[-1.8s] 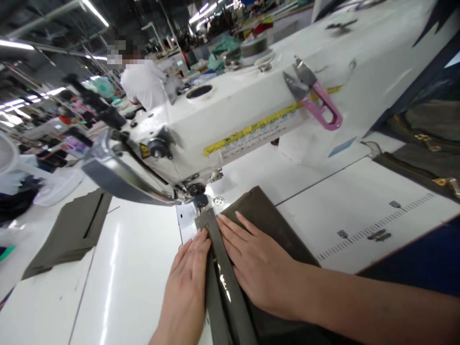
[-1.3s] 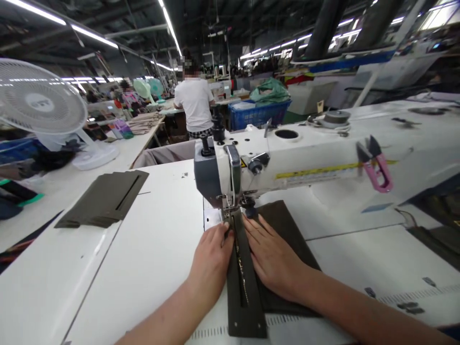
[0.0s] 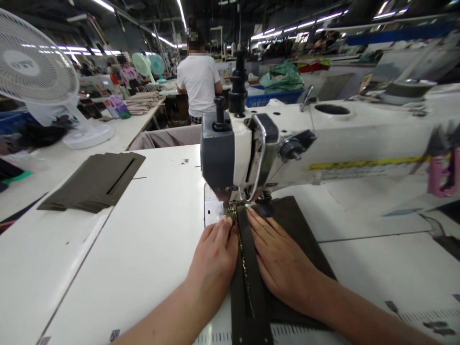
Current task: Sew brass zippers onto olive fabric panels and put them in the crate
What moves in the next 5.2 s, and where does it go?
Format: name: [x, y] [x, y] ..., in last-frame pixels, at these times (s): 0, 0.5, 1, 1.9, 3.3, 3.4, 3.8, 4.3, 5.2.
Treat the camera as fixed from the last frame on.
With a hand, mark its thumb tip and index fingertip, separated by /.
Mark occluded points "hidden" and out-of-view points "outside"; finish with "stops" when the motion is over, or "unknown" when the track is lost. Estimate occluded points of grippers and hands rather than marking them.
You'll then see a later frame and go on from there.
olive fabric panel with brass zipper: [253, 273] [254, 272] [254, 266] [261, 241] [246, 220] [244, 216] [249, 227] [252, 225] [253, 222]
left hand: [235, 241]/[240, 231] [235, 237]/[239, 231] [231, 232]/[239, 228] [228, 255]/[243, 245] [222, 239]/[236, 226] [218, 240]/[232, 223] [242, 265]/[244, 253] [239, 254]/[237, 259] [241, 258]/[238, 260]
right hand: [254, 250]/[238, 226] [255, 248]/[238, 222] [251, 244]/[236, 217] [252, 304]/[240, 286] [247, 233]/[242, 227] [247, 227]/[241, 229] [244, 216]/[240, 220] [242, 209]/[241, 214] [252, 197]/[247, 202]

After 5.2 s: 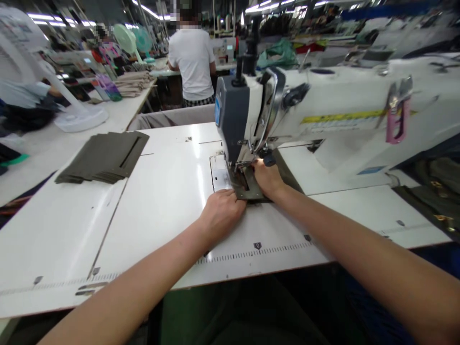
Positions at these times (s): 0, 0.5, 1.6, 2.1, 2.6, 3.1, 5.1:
olive fabric panel with brass zipper: [253, 182] [262, 172] [269, 162] [268, 164] [269, 163] [268, 160] [284, 184]
left hand: [246, 205]/[242, 209] [238, 209]/[246, 202] [235, 184]/[239, 182] [236, 182]/[237, 181] [234, 178]/[233, 182] [232, 177]/[231, 179] [296, 219]/[305, 193]
right hand: [252, 164]/[247, 169] [253, 210]/[241, 201] [250, 184]/[243, 184] [245, 182]/[237, 176] [245, 177]/[238, 178] [246, 177]/[243, 174] unknown

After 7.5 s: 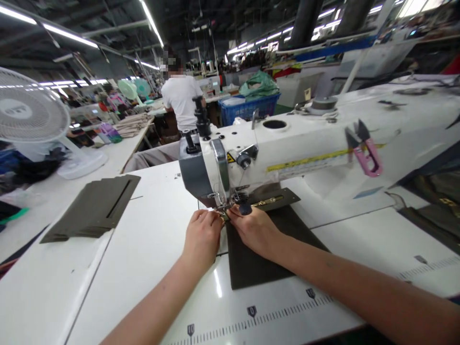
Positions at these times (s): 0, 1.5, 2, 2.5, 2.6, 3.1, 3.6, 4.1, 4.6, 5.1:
olive fabric panel with brass zipper: [267, 211] [258, 265] [261, 249] [256, 262] [258, 263] [259, 261] [252, 265] [258, 269] [253, 257] [254, 245]
left hand: [221, 221]/[223, 224] [233, 235]/[234, 237] [218, 239]/[221, 242] [217, 259]/[229, 243] [220, 248]/[229, 238] [223, 251]/[230, 241] [220, 244]/[226, 228] [225, 241]/[234, 235] [224, 239]/[231, 234] [229, 267]/[236, 259]
right hand: [233, 218]/[225, 218] outside unknown

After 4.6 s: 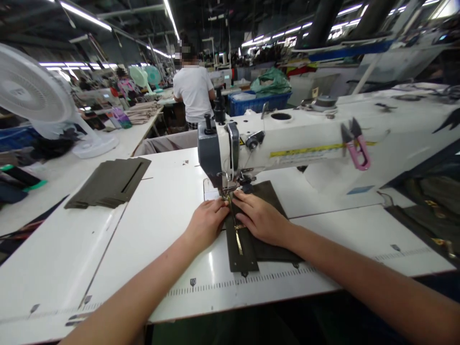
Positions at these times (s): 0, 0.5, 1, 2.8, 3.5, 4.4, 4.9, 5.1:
olive fabric panel with brass zipper: [250, 233] [252, 222] [253, 213] [242, 206] [252, 193] [249, 190] [252, 187] [253, 188]
left hand: [226, 217]/[232, 214] [228, 238]/[235, 234] [227, 227]/[233, 221] [221, 217]/[232, 206] [225, 212]/[232, 209] [224, 212]/[230, 211] [223, 207]/[228, 208] [224, 205]/[227, 207]
right hand: [239, 221]/[232, 206] [249, 260]/[235, 251] [247, 246]/[235, 238] unknown

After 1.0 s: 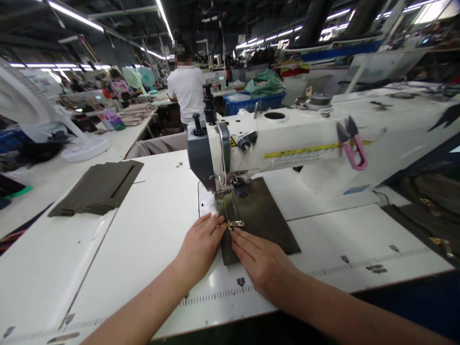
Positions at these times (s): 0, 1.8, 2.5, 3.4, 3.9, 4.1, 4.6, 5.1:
olive fabric panel with brass zipper: [248, 217] [237, 209] [247, 195] [244, 193] [247, 189] [248, 190] [248, 190] [248, 195]
left hand: [222, 232]/[228, 226] [216, 222]/[227, 210] [219, 216]/[227, 212] [218, 216]/[225, 215] [218, 211]/[223, 212] [218, 209]/[221, 211] [217, 208]/[220, 210] [241, 234]/[237, 212]

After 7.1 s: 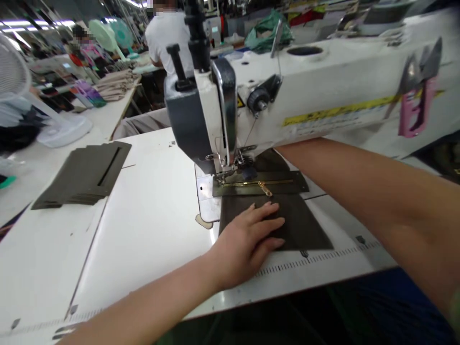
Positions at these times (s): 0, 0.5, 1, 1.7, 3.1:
olive fabric panel with brass zipper: [267, 192] [259, 193] [264, 187] [262, 180] [272, 196]
left hand: [273, 238]/[278, 220] [217, 199]/[220, 198] [218, 196]/[223, 196] [217, 191]/[220, 192] [218, 232]/[225, 211]

